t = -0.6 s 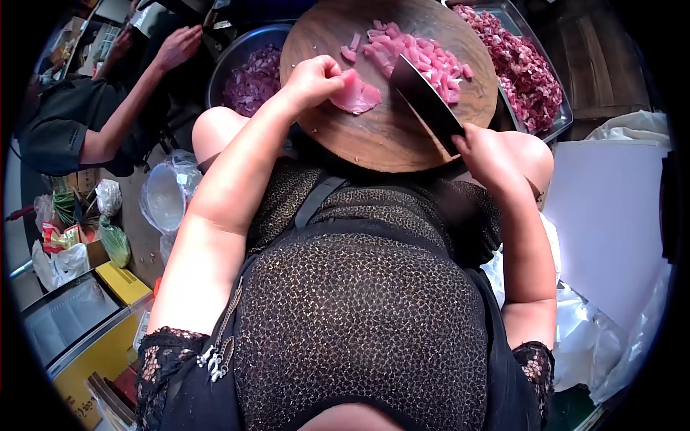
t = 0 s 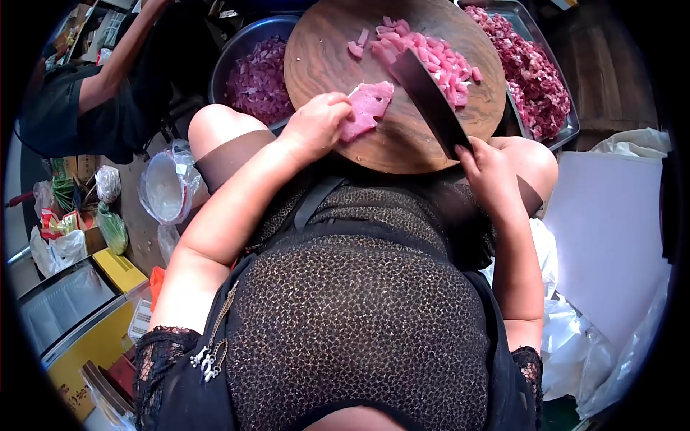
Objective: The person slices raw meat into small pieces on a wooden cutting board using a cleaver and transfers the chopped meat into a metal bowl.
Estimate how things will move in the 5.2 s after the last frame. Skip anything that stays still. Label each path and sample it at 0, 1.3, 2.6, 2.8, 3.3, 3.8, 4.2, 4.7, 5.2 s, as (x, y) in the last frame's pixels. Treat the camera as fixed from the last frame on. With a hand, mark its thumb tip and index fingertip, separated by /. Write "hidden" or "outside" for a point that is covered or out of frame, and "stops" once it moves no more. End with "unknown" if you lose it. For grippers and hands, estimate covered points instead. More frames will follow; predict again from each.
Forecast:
steel cleaver: (431, 101) (373, 60) (383, 113) (367, 105) (381, 119) (363, 112) (382, 102) (373, 126) (399, 91)
slab of raw pink meat: (364, 109) (371, 105) (366, 110) (364, 116) (365, 119) (359, 124) (363, 125) stops
left hand: (344, 137)/(348, 133) (376, 122)/(381, 101) (363, 125)/(368, 111) (364, 127)/(369, 109) (361, 132)/(370, 115) (362, 131)/(369, 112) (360, 138)/(370, 120) (358, 134)/(365, 116) (354, 144)/(369, 125)
right hand: (459, 148)/(463, 149) (413, 98)/(417, 98) (436, 145)/(437, 144) (415, 136)/(418, 135) (424, 148)/(428, 146) (415, 151)/(415, 148) (422, 135)/(430, 133) (416, 156)/(420, 156) (437, 136)/(441, 135)

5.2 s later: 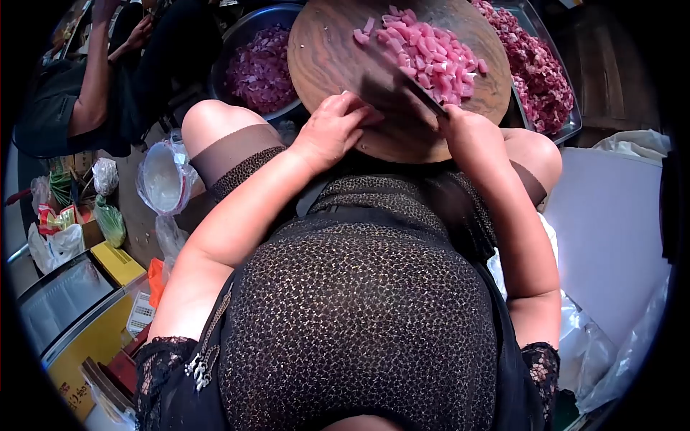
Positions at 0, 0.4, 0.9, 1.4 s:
steel cleaver: (405, 80) (376, 116) (330, 49) (357, 112)
left hand: (359, 132)/(375, 112) (358, 124)/(361, 113) (356, 131)/(360, 113) (350, 131)/(361, 119)
right hand: (443, 126)/(448, 125) (421, 153)/(425, 148) (372, 94)/(379, 93) (407, 145)/(410, 145)

